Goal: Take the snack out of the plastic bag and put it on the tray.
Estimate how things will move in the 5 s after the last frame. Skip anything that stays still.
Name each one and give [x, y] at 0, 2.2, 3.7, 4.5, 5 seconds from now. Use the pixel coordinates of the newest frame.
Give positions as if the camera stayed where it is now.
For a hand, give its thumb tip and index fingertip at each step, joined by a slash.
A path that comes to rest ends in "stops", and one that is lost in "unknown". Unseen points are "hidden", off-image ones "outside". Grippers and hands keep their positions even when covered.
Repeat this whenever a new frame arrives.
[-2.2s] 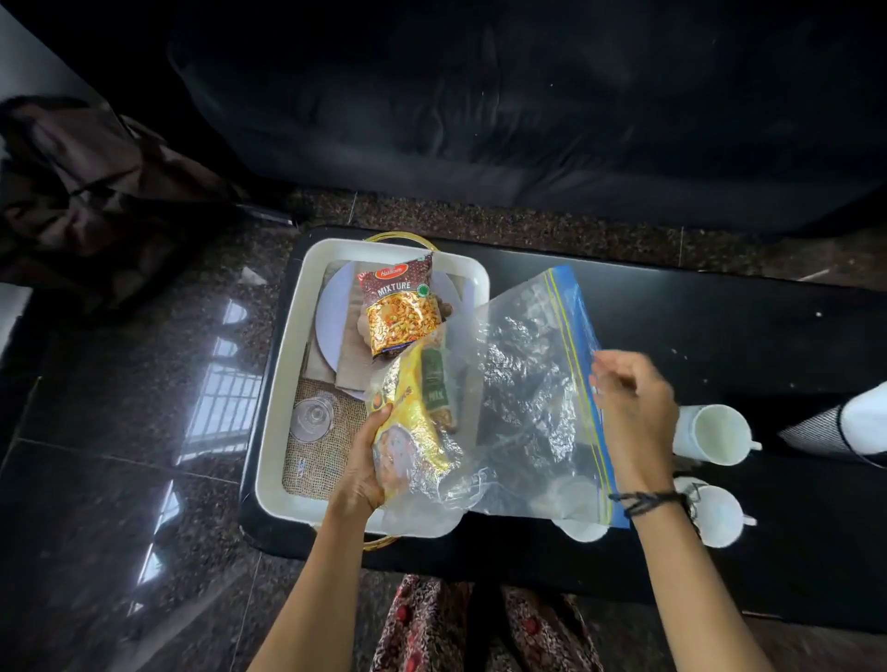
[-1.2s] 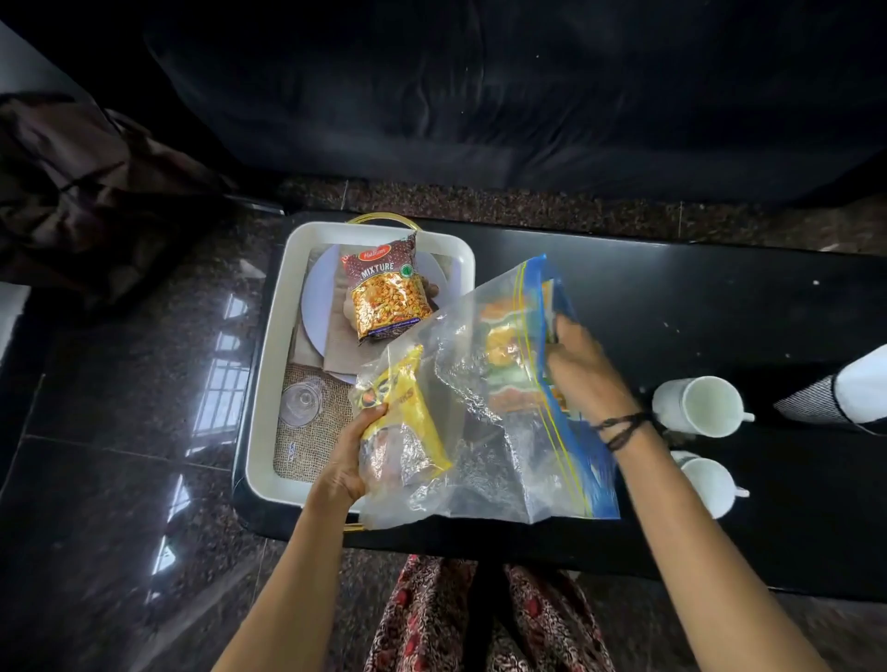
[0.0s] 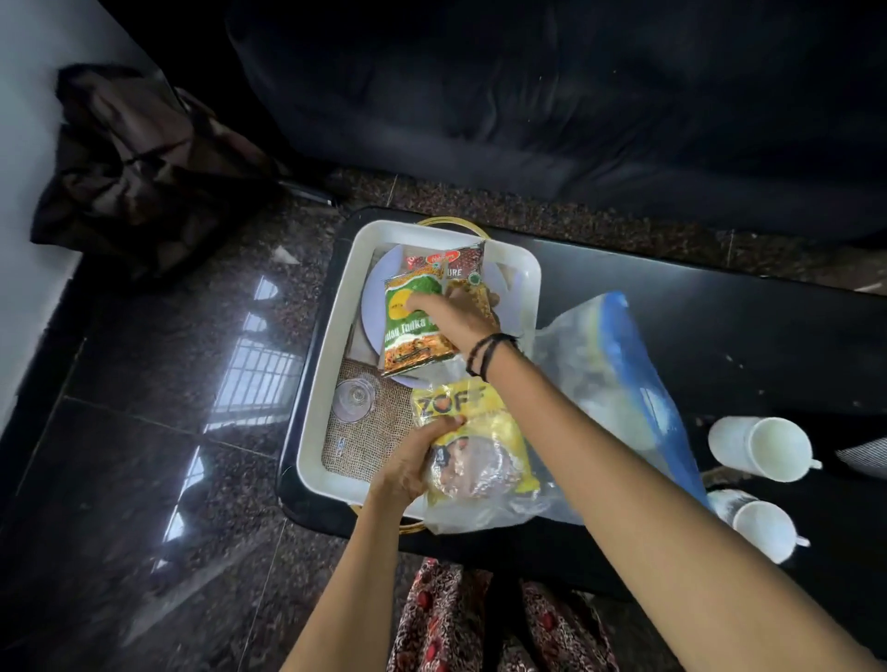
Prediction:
clear zip bag with blue seal: [571, 423] [588, 425] [585, 457] [671, 401] outside
green snack packet: [414, 323] [384, 330] stops
yellow Zoff soya chunks packet: [473, 441] [628, 387] [445, 340] [477, 357] [477, 357]
left hand: [465, 424]/[472, 424] [470, 411]/[488, 409] [481, 403]/[482, 413] [650, 401]/[622, 367] outside/[847, 441]
right hand: [403, 300]/[431, 299] [646, 373]/[637, 370] [451, 343]/[501, 319] [739, 434]/[720, 358] outside

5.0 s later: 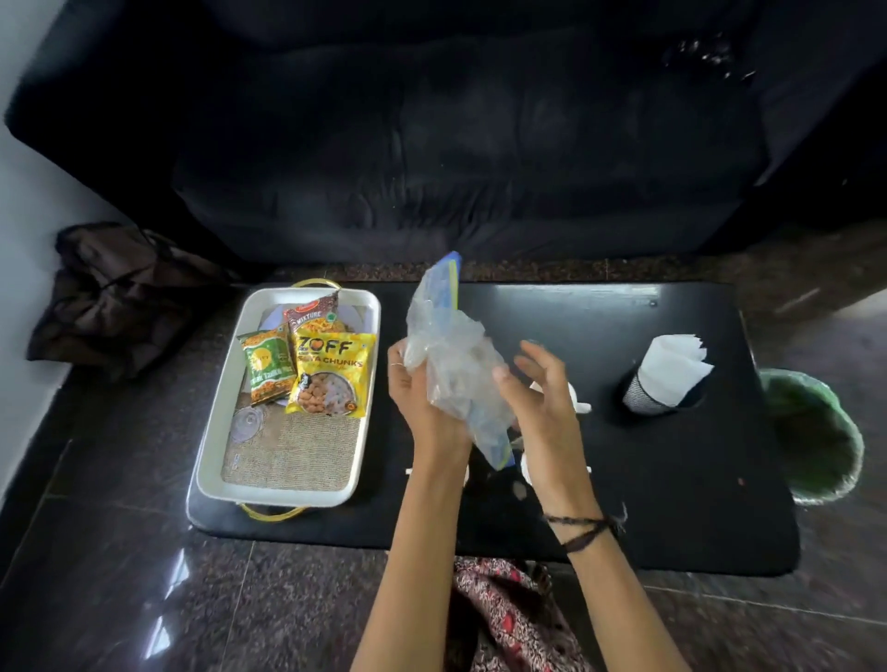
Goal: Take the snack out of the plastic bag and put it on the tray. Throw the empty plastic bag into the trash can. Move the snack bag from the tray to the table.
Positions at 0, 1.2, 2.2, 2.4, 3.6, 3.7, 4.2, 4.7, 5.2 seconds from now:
clear zip bag with blue seal: [455, 360] outside [835, 433] hidden hidden hidden hidden hidden hidden
yellow Zoff soya chunks packet: [331, 374] [331, 374] hidden hidden [333, 369] [334, 366] [326, 364] [430, 307] [436, 337]
left hand: [434, 337]/[437, 342] outside [828, 420]/[818, 411] [859, 403]/[855, 393] [320, 366]/[299, 360] [328, 368]/[302, 360] [332, 360]/[305, 345] [420, 313]/[404, 297] [421, 345]/[426, 311]
right hand: [488, 369]/[509, 338] outside [851, 420]/[847, 421] [881, 394]/outside [342, 365]/[354, 363] [349, 372]/[362, 363] [344, 368]/[358, 352] [441, 312]/[457, 303] [457, 344]/[458, 311]

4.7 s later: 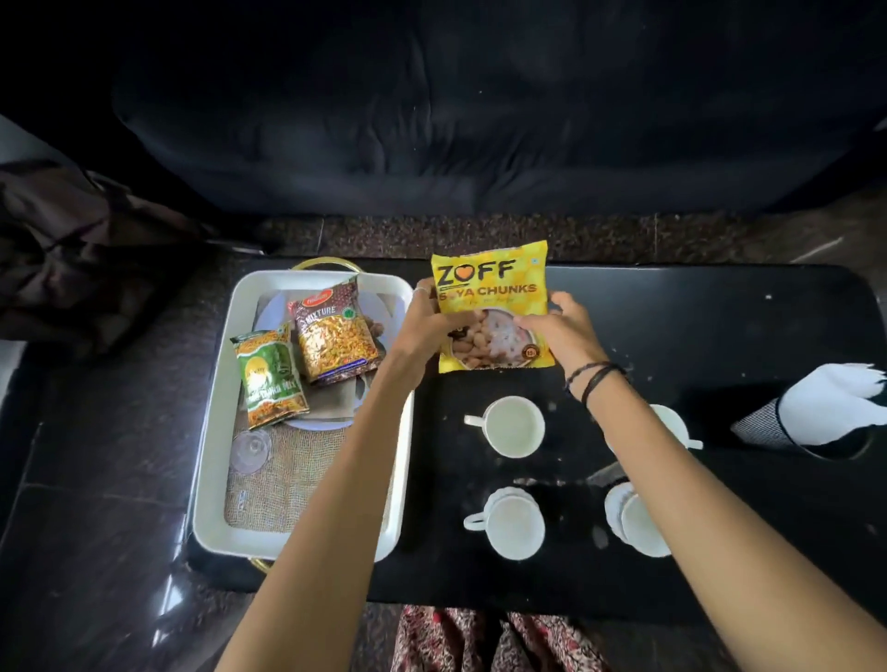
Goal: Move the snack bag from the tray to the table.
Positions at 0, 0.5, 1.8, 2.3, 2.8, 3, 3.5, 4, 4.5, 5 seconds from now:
green snack packet: [270, 377] [270, 377] [270, 377] [270, 377] [270, 377] [270, 377] [301, 355] [620, 307] [672, 336] [677, 330]
yellow Zoff soya chunks packet: [492, 308] [493, 340] stops
brown Mixture snack packet: [333, 331] [333, 331] [548, 307] [592, 341] stops
left hand: [482, 320]/[455, 292] [472, 352]/[477, 305] [537, 324]/[515, 293] [556, 363]/[590, 314] [446, 361]/[440, 350] [331, 366]/[319, 343] [316, 373]/[285, 346] [608, 347]/[599, 324] [668, 367]/[676, 316] [655, 364]/[653, 334]
right hand: [511, 318]/[527, 301] [519, 350]/[520, 306] [577, 317]/[585, 300] [629, 354]/[619, 310] [454, 341]/[442, 314] [356, 351]/[360, 332] [304, 367]/[316, 354] [634, 324]/[656, 312] [723, 333]/[711, 316] [686, 357]/[680, 323]

